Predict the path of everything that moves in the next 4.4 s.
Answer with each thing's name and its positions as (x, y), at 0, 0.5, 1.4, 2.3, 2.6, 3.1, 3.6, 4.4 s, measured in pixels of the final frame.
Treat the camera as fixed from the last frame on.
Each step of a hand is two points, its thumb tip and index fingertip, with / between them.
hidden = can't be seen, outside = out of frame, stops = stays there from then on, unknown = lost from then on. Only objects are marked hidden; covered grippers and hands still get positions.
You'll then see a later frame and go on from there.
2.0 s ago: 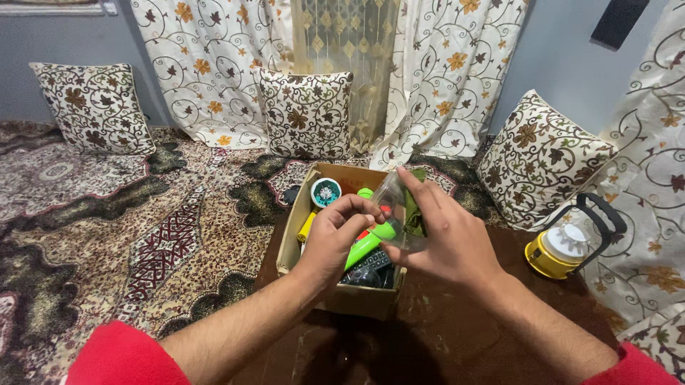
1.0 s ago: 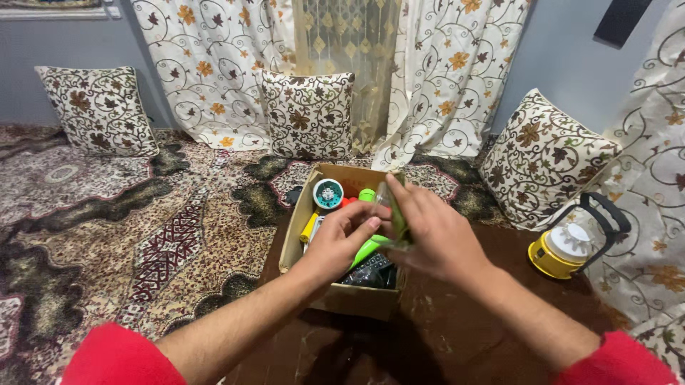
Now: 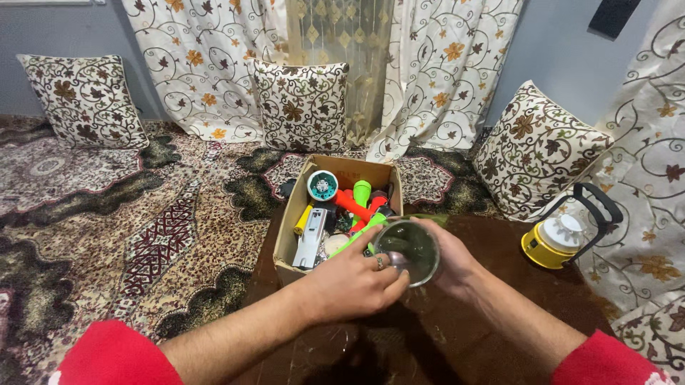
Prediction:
clear plastic lantern dome: (407, 252) (402, 263) (363, 248) (351, 256) (369, 267) (373, 259) (376, 258) (364, 254)
green cloth: (413, 251) (415, 245) (377, 249) (348, 258) (351, 261) (351, 254) (354, 260) (354, 259)
left hand: (384, 289)/(396, 275) (379, 298)/(391, 282) (344, 205)/(367, 214) (332, 204)/(352, 231) (351, 213)/(375, 242) (345, 211)/(371, 230) (357, 213)/(375, 231) (348, 208)/(364, 221)
right hand: (418, 219)/(391, 226) (405, 223)/(393, 243) (376, 241)/(363, 233) (369, 271)/(360, 245) (371, 287)/(341, 260) (369, 281)/(349, 248) (364, 279)/(351, 248) (370, 271)/(355, 240)

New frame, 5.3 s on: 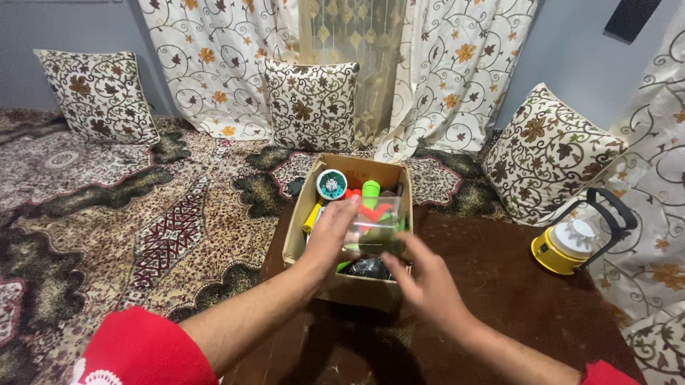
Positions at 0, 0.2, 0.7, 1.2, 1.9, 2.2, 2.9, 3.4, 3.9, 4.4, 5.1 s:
clear plastic lantern dome: (375, 225) (372, 231) (380, 249) (395, 269) (402, 223) (401, 234) (410, 250) (408, 252) (406, 253) (411, 214) (554, 229)
green cloth: (387, 242) (385, 245) (386, 257) (429, 209) (414, 206) (419, 251) (418, 253) (431, 268) (427, 282) (423, 294) (423, 294)
left hand: (355, 203)/(362, 207) (348, 202)/(366, 214) (376, 220)/(377, 234) (389, 234)/(382, 249) (379, 219)/(388, 234) (394, 253)/(390, 254) (387, 280)/(383, 270) (387, 282)/(383, 271) (393, 282)/(380, 273) (382, 218)/(402, 233) (444, 260)/(444, 275)
right hand: (386, 259)/(385, 246) (393, 268)/(388, 250) (392, 255)/(383, 240) (441, 201)/(430, 199) (390, 259)/(411, 193) (426, 230)/(402, 230) (434, 228)/(403, 234) (432, 230)/(415, 236) (425, 281)/(428, 257) (437, 227)/(424, 210) (542, 246)/(576, 203)

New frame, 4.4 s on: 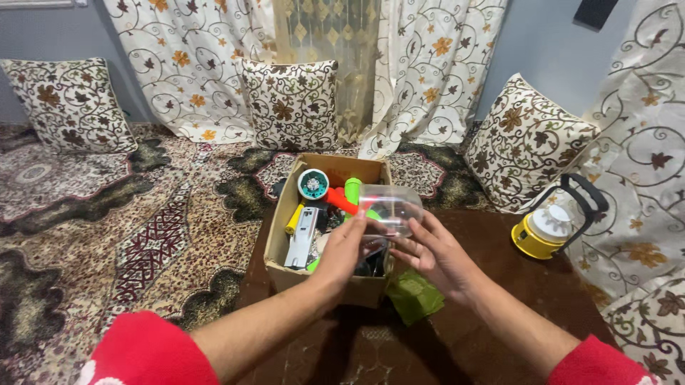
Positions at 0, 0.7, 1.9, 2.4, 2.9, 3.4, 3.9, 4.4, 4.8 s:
clear plastic lantern dome: (390, 211) (531, 219) (552, 209) (567, 207) (552, 201) (554, 209) (532, 206) (484, 194) (508, 191)
yellow lantern with black handle: (551, 222) (551, 222) (551, 222) (551, 222) (551, 222) (543, 220) (516, 219) (466, 212) (486, 206)
left hand: (362, 216)/(382, 230) (424, 255)/(425, 269) (472, 281)/(468, 283) (499, 277)/(490, 272) (524, 265)/(509, 248) (504, 267)/(497, 258) (453, 229)/(450, 240) (426, 212)/(448, 214) (443, 208)/(462, 211)
right hand: (415, 223)/(403, 206) (520, 235)/(551, 192) (538, 223)/(563, 185) (557, 222)/(580, 189) (546, 212)/(566, 187) (567, 190)/(576, 181) (559, 188)/(561, 171) (505, 205)/(512, 183) (501, 199)/(505, 179)

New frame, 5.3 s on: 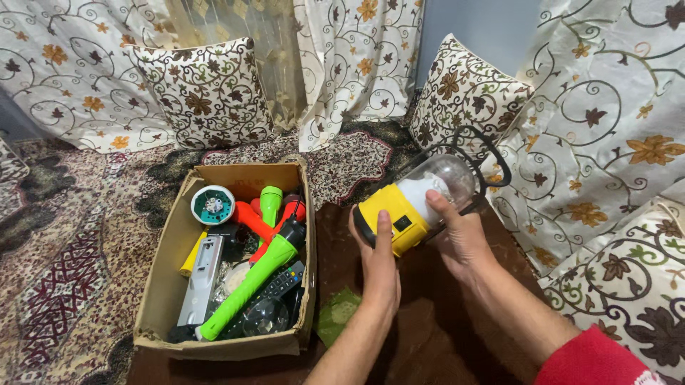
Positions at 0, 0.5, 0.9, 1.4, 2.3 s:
clear plastic lantern dome: (444, 186) (444, 175) (435, 173) (429, 178) (491, 182)
yellow lantern with black handle: (421, 203) (428, 197) (419, 196) (414, 202) (483, 195)
left hand: (379, 216)/(361, 203) (367, 213)/(407, 205) (362, 211)/(400, 202) (359, 218)/(396, 210) (381, 235)/(385, 241)
right hand: (431, 196)/(435, 176) (440, 197)/(442, 162) (436, 189)/(437, 160) (427, 192)/(443, 160) (519, 159)/(522, 159)

